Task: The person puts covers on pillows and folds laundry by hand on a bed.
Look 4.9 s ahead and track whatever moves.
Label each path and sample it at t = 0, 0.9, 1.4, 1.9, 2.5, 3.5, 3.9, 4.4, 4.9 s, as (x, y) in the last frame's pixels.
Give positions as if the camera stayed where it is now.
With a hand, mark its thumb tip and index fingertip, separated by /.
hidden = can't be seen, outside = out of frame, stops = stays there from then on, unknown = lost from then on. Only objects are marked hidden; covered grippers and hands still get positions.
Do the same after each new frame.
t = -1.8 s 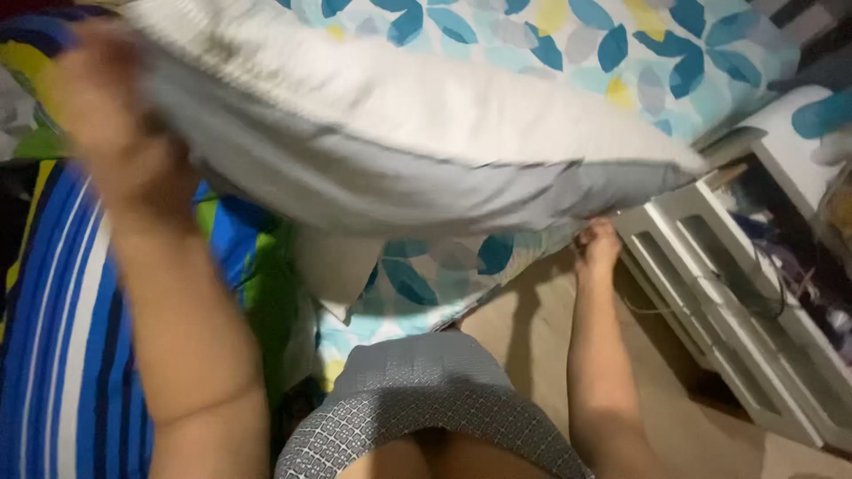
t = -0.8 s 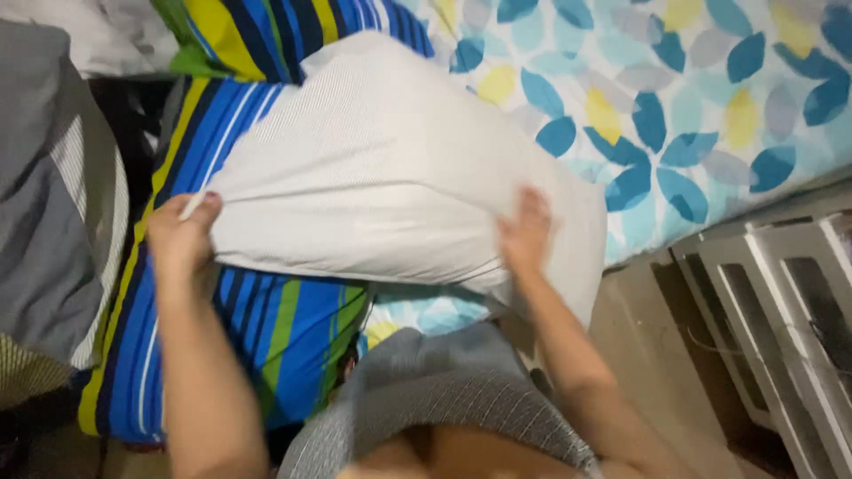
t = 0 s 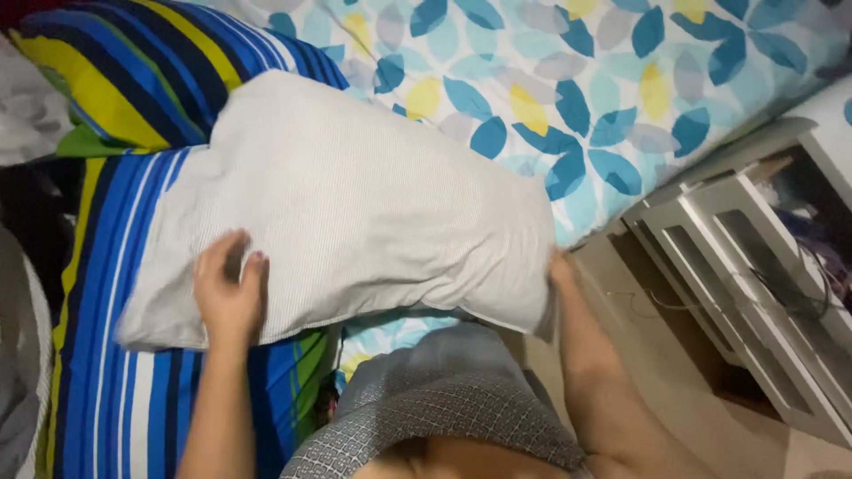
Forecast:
white pinstriped and grey pillow: (353, 213) (531, 143) (567, 92) (532, 103) (555, 75) outside (706, 5) (701, 16) outside
left hand: (259, 261)/(243, 245) (437, 119)/(442, 100) (437, 95)/(448, 98) (458, 193)/(446, 205) (513, 98)/(527, 111) outside (673, 7)/(646, 31) (643, 32)/(624, 50) (553, 91)/(539, 105)
right hand: (517, 242)/(525, 230) (805, 215)/(805, 200) (674, 245)/(670, 239) (656, 201)/(649, 206) (681, 74)/(668, 81) (850, 26)/outside (772, 61)/(801, 67) (784, 70)/(760, 87) (645, 79)/(629, 92)

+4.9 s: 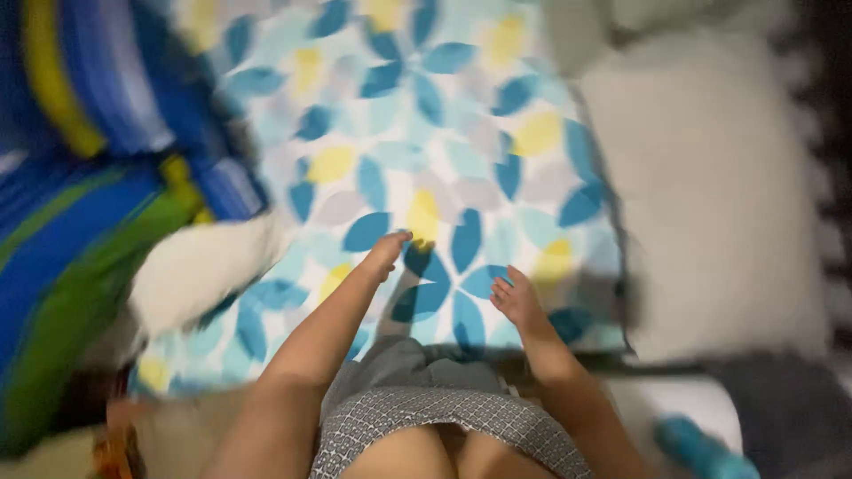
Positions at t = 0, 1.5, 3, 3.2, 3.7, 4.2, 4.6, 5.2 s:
grey and white pinstriped pillow: hidden outside outside outside (21, 255) (107, 270) outside outside
left hand: (408, 235)/(407, 235) (126, 309)/(146, 300) outside outside outside (1, 258)/(26, 232) outside (28, 296)/(109, 281)
right hand: (514, 267)/(506, 266) (152, 295)/(153, 293) outside outside (263, 316)/(271, 294) (219, 341)/(246, 309) outside/(27, 351) (85, 435)/(75, 420)

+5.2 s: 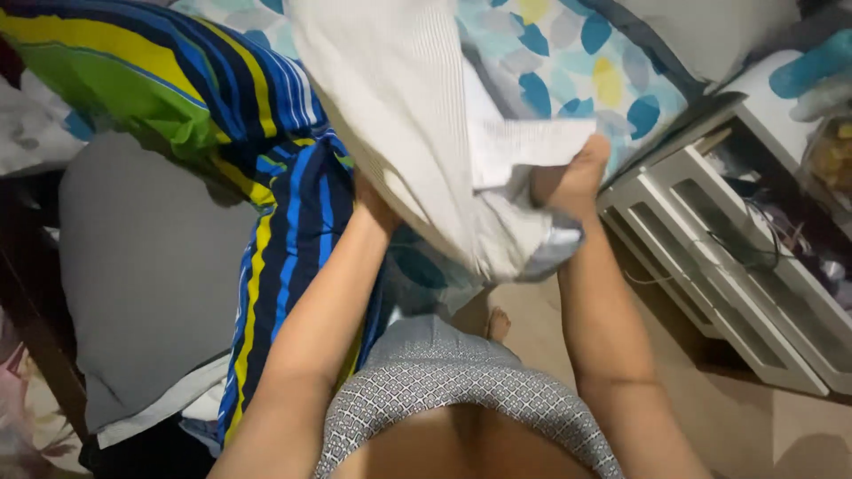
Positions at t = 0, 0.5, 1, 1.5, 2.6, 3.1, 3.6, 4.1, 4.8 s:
grey and white pinstriped pillow: (433, 133) (479, 144) (470, 154) (469, 158) (460, 140) (462, 147) (441, 132) (393, 106) (372, 106)
blue, green and yellow striped pillow: (293, 273) (293, 273) (239, 252) (249, 305) stops
left hand: (391, 124)/(415, 119) (411, 197)/(399, 186) (309, 205)/(298, 194) (416, 227)/(390, 229) (412, 212)/(422, 203) (447, 256)/(448, 252) (425, 205)/(425, 197) (335, 137)/(326, 105) (323, 167)/(305, 153)
right hand: (542, 146)/(537, 127) (494, 188)/(483, 173) (501, 170)/(490, 150) (480, 181)/(472, 168) (457, 190)/(463, 147) (444, 223)/(443, 209) (426, 220)/(414, 216) (364, 172)/(346, 151) (334, 173)/(315, 156)

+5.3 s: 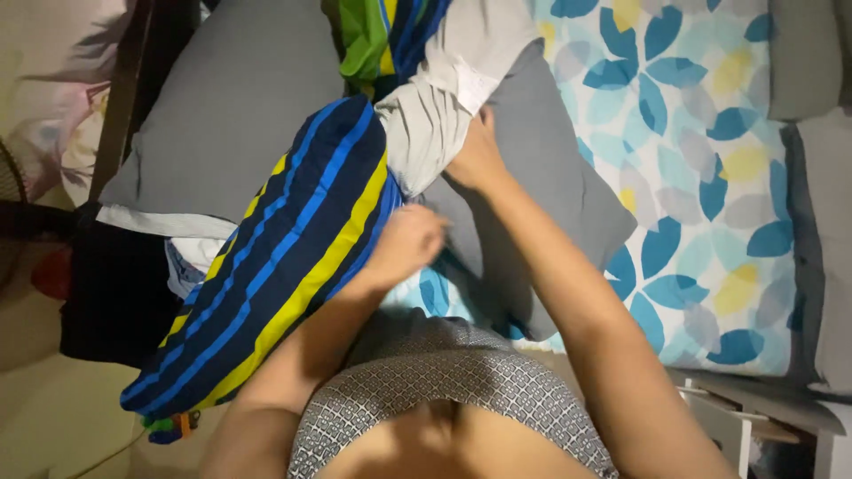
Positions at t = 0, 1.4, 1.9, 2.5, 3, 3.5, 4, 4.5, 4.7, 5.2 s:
grey and white pinstriped pillow: (506, 160) (510, 160) (503, 160) (501, 175) (493, 181) (516, 158) (502, 163) (496, 175) (501, 184) (577, 207)
left hand: (434, 231)/(444, 221) (394, 130)/(389, 130) (343, 132)/(348, 132) (411, 215)/(404, 208) (420, 211)/(414, 208) (471, 156)/(465, 155) (421, 209)/(414, 189) (417, 224)/(392, 237) (434, 212)/(428, 204) (532, 220)/(533, 224)
right hand: (430, 145)/(430, 114) (459, 135)/(434, 131) (499, 145)/(471, 137) (448, 213)/(446, 199) (525, 111)/(540, 86) (483, 135)/(479, 125) (503, 108)/(503, 84) (490, 242)/(510, 211) (468, 276)/(513, 241) (659, 285)/(669, 271)

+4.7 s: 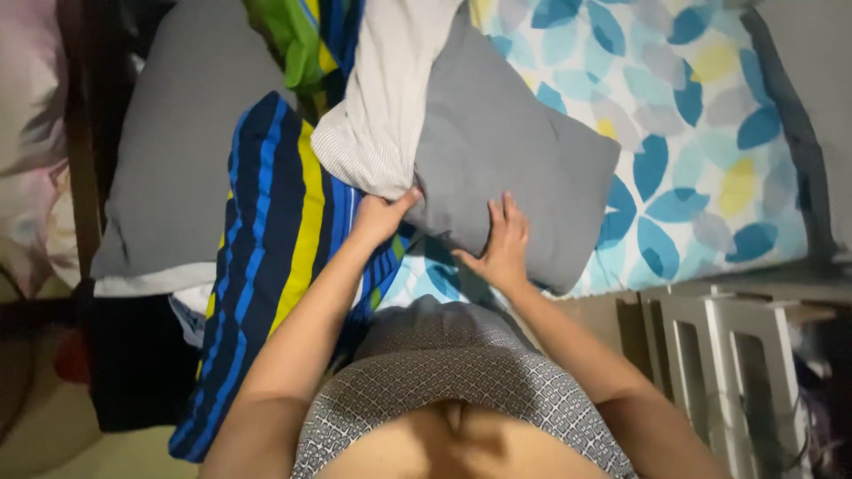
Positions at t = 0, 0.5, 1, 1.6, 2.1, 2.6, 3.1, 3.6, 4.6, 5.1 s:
grey and white pinstriped pillow: (473, 146) (552, 147) (625, 158) (566, 133) (553, 142) (553, 142) (553, 142) (569, 143) (564, 187) (559, 188)
blue, green and yellow striped pillow: (273, 266) (273, 266) (273, 266) (318, 251) (268, 256) (230, 190) (233, 194) (254, 224) stops
left hand: (415, 193)/(407, 188) (510, 172)/(513, 176) (578, 88)/(584, 74) (413, 182)/(399, 139) (383, 150)/(355, 154) (304, 69)/(281, 46) (374, 161)/(370, 129) (444, 195)/(420, 172) (442, 306)/(442, 312) (433, 244)/(419, 244)
right hand: (466, 247)/(500, 200) (655, 202)/(661, 185) (687, 137)/(692, 114) (577, 199)/(601, 159) (470, 223)/(465, 208) (381, 251)/(387, 209) (449, 200)/(442, 209) (499, 186)/(502, 202) (417, 130)/(420, 127) (505, 144)/(508, 130)

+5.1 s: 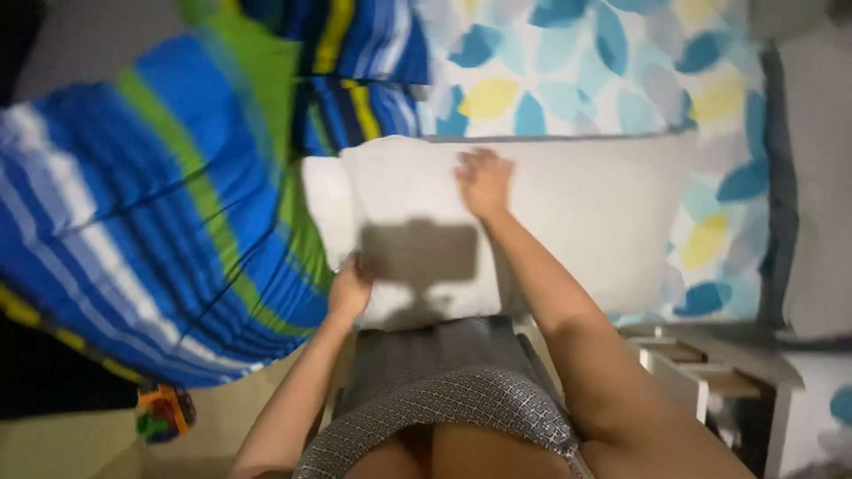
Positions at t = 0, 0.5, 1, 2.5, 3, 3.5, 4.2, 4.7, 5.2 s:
grey and white pinstriped pillow: (513, 226) (513, 223) (543, 207) (540, 164) (611, 144) (619, 243) outside outside outside
left hand: (368, 265)/(356, 259) (407, 225)/(375, 212) (503, 175)/(473, 159) (454, 297)/(445, 310) (506, 203)/(512, 197) (452, 264)/(454, 257) outside outside outside
right hand: (461, 171)/(467, 155) (651, 260)/(659, 260) (638, 292)/(618, 293) (594, 313)/(600, 307) (729, 304)/(714, 294) (711, 415)/(694, 386) outside outside outside

